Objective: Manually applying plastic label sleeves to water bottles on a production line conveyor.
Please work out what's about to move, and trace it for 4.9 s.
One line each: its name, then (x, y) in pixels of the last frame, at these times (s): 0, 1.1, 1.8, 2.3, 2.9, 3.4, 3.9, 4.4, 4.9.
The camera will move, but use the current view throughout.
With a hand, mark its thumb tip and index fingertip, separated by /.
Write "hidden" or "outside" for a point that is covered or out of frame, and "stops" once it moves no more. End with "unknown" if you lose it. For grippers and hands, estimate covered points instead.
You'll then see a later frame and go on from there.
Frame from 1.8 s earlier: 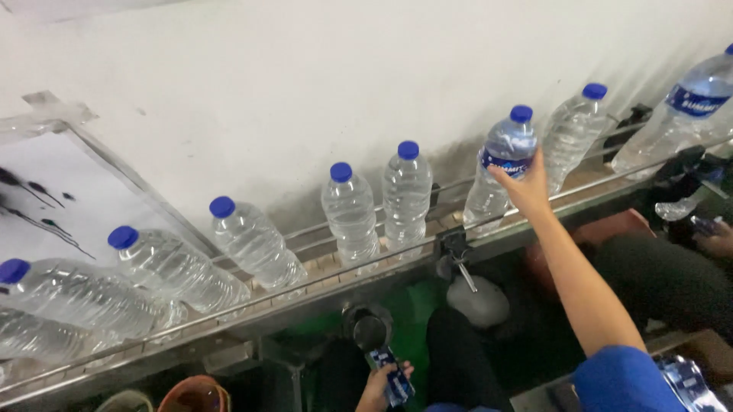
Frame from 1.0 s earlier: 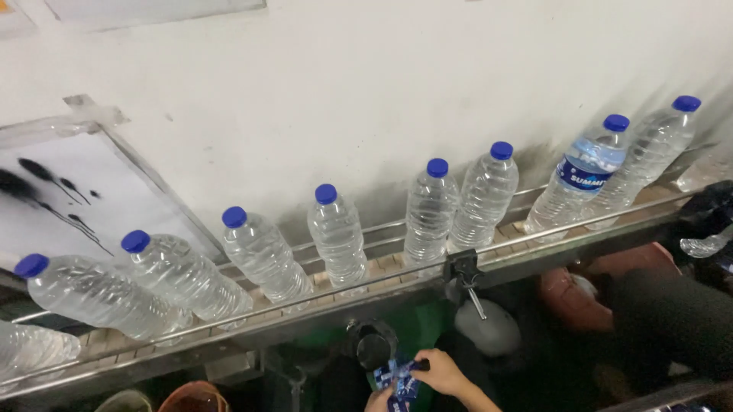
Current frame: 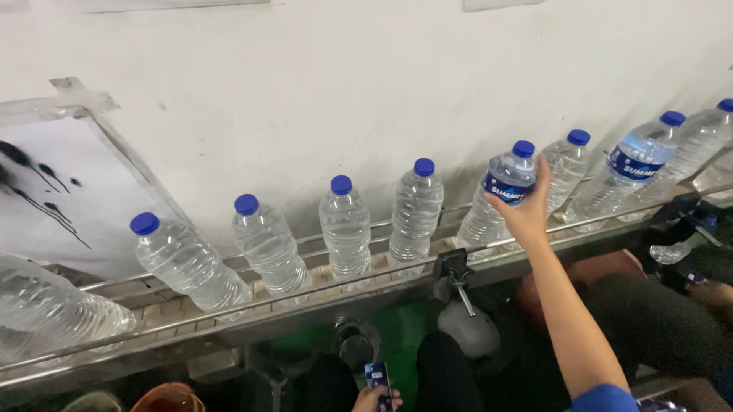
stack of blue label sleeves: (379, 386) (406, 375) (409, 388) (407, 393) (382, 356) (382, 365) (382, 374) (365, 362) (393, 333)
blue label sleeve: (510, 181) (664, 158) (664, 158) (664, 158) (664, 158) (664, 158) (664, 158) hidden hidden
blue label sleeve: hidden (454, 217) (503, 181) (530, 190) (589, 172) stops
blue label sleeve: hidden hidden hidden hidden (415, 345) (483, 164) (527, 188) (582, 175) (656, 148)
left hand: (389, 385)/(393, 386) (421, 368)/(425, 380) (432, 397)/(431, 406) (421, 401)/(424, 396) (389, 348)/(404, 351) unknown
right hand: (487, 197)/(540, 158) (461, 243)/(468, 235) (493, 188)/(524, 150) (509, 205)/(553, 172) (416, 353)/(413, 350) (477, 175)/(493, 129) (501, 202)/(552, 161) (543, 189)/(604, 168) (439, 323)/(435, 286)

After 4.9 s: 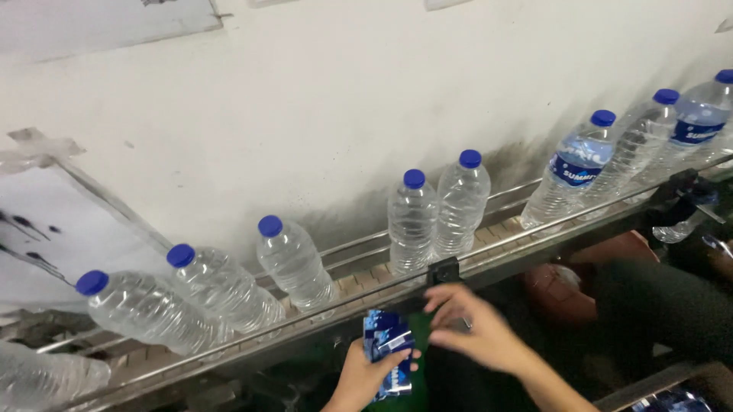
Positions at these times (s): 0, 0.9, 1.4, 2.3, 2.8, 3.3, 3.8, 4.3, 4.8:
stack of blue label sleeves: (388, 349) (372, 291) (373, 334) (371, 310) (359, 289) (364, 317) (379, 323) (362, 301) (365, 310)
blue label sleeve: hidden (489, 182) (522, 180) (560, 193) (560, 193) (560, 193) (560, 193) hidden hidden
blue label sleeve: hidden hidden hidden (421, 248) (450, 196) (488, 194) (520, 214) stops
blue label sleeve: hidden hidden hidden hidden hidden hidden (399, 305) (398, 183) (439, 201)
left hand: (409, 350)/(410, 341) (369, 304)/(374, 289) (384, 327)/(387, 318) (392, 310)/(371, 306) (364, 297)/(352, 287) (379, 313)/(385, 305) (390, 308)/(393, 326) (375, 301)/(365, 297) (367, 315)/(373, 304)
right hand: (433, 335)/(426, 296) (468, 186)/(511, 132) (502, 190)/(554, 144) (445, 234)/(455, 220) (451, 199)/(486, 149) (485, 203)/(515, 164) (407, 320)/(414, 305) (385, 190)/(386, 162) (420, 223)/(458, 161)

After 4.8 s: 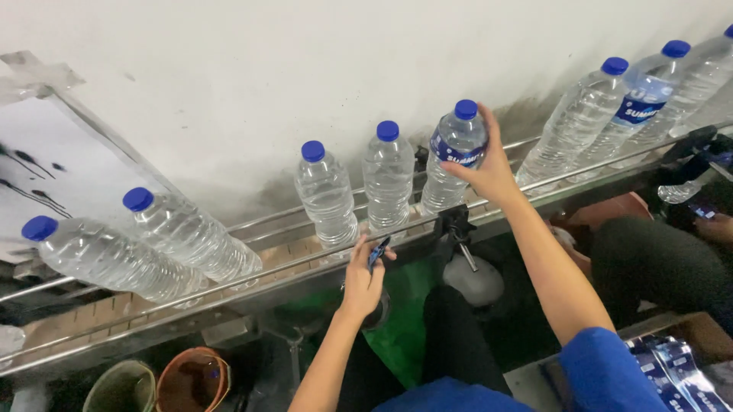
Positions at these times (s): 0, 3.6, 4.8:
stack of blue label sleeves: (378, 253) (395, 320) (403, 327)
blue label sleeve: hidden (439, 295) (568, 100)
left hand: (380, 258)/(386, 248) (420, 312)/(417, 316) (423, 328)/(424, 334)
right hand: (437, 169)/(482, 105) (421, 319)/(411, 283) (548, 117)/(587, 87)

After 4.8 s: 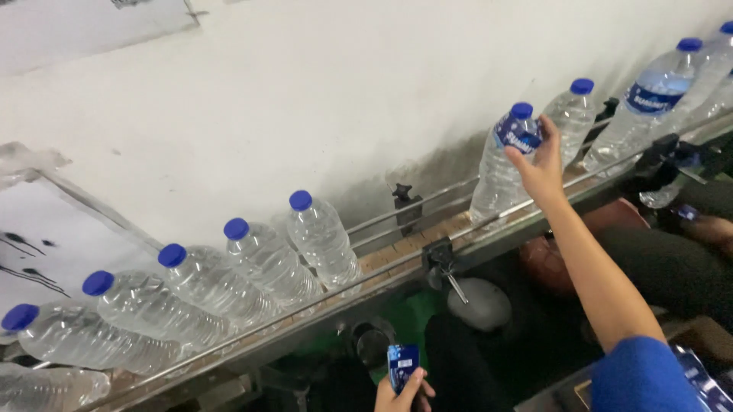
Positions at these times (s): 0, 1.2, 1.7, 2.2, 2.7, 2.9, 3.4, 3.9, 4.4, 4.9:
stack of blue label sleeves: (403, 368) (390, 363) (387, 362) (388, 371) (399, 371) (402, 369) (377, 361) (415, 369) (419, 365) (403, 361)
blue label sleeve: (519, 134) (568, 99) (568, 99) (568, 99) hidden hidden hidden hidden hidden hidden
blue label sleeve: hidden (337, 196) (381, 179) (500, 121) (500, 121) (500, 121) (500, 121) (500, 121) (500, 121) hidden
blue label sleeve: hidden hidden hidden (377, 356) (402, 174) (386, 166) (430, 152) stops
blue label sleeve: hidden hidden hidden hidden hidden hidden (382, 337) (335, 182) (398, 185) (430, 187)
left hand: (423, 367)/(425, 374) (404, 356)/(412, 363) (405, 360)/(408, 367) (407, 359)/(410, 357) (406, 362)/(414, 351) (415, 362)/(416, 353) (369, 337)/(380, 332) (428, 362)/(438, 372) (436, 366)/(443, 370) (419, 361)/(424, 359)
right hand: (510, 146)/(541, 116) (380, 195)/(382, 180) (409, 179)/(436, 127) (396, 375)/(390, 341) (429, 201)/(434, 178) (401, 169)/(404, 130) (388, 342)/(389, 336) (327, 204)/(325, 158) (386, 203)/(408, 157) (429, 216)/(463, 165)

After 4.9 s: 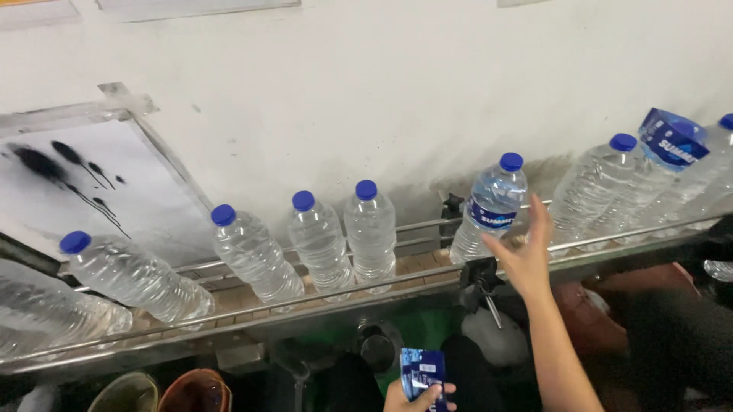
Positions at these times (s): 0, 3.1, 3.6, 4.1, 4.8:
blue label sleeve: hidden (466, 226) (468, 200) (514, 208) outside
right hand: (485, 238)/(532, 195) (460, 249)/(461, 242) (454, 208)/(485, 170) (499, 221)/(519, 197) (427, 383)/(426, 339)

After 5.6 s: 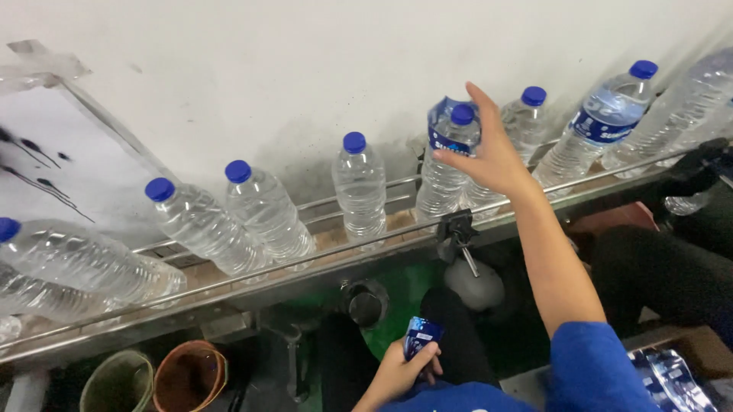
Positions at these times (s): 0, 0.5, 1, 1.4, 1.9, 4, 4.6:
stack of blue label sleeves: (421, 340) (425, 331) (410, 327) (400, 331) (422, 340) stops
blue label sleeve: (454, 129) (489, 139) (558, 123) (558, 123) (558, 123) hidden hidden
blue label sleeve: hidden hidden hidden (416, 302) (447, 130) (649, 106) (649, 106)
blue label sleeve: hidden hidden hidden hidden hidden (475, 134) (515, 136)
left hand: (438, 342)/(440, 352) (435, 343)/(443, 335) (421, 319)/(424, 314) (410, 314)/(421, 323) (438, 342)/(439, 346) (430, 345)/(441, 345) (439, 343)/(440, 337)
right hand: (436, 148)/(466, 84) (471, 159)/(526, 102) (442, 290)/(443, 255) (436, 302)/(433, 299) (430, 148)/(448, 91) (452, 152)/(515, 82) (492, 158)/(547, 99)

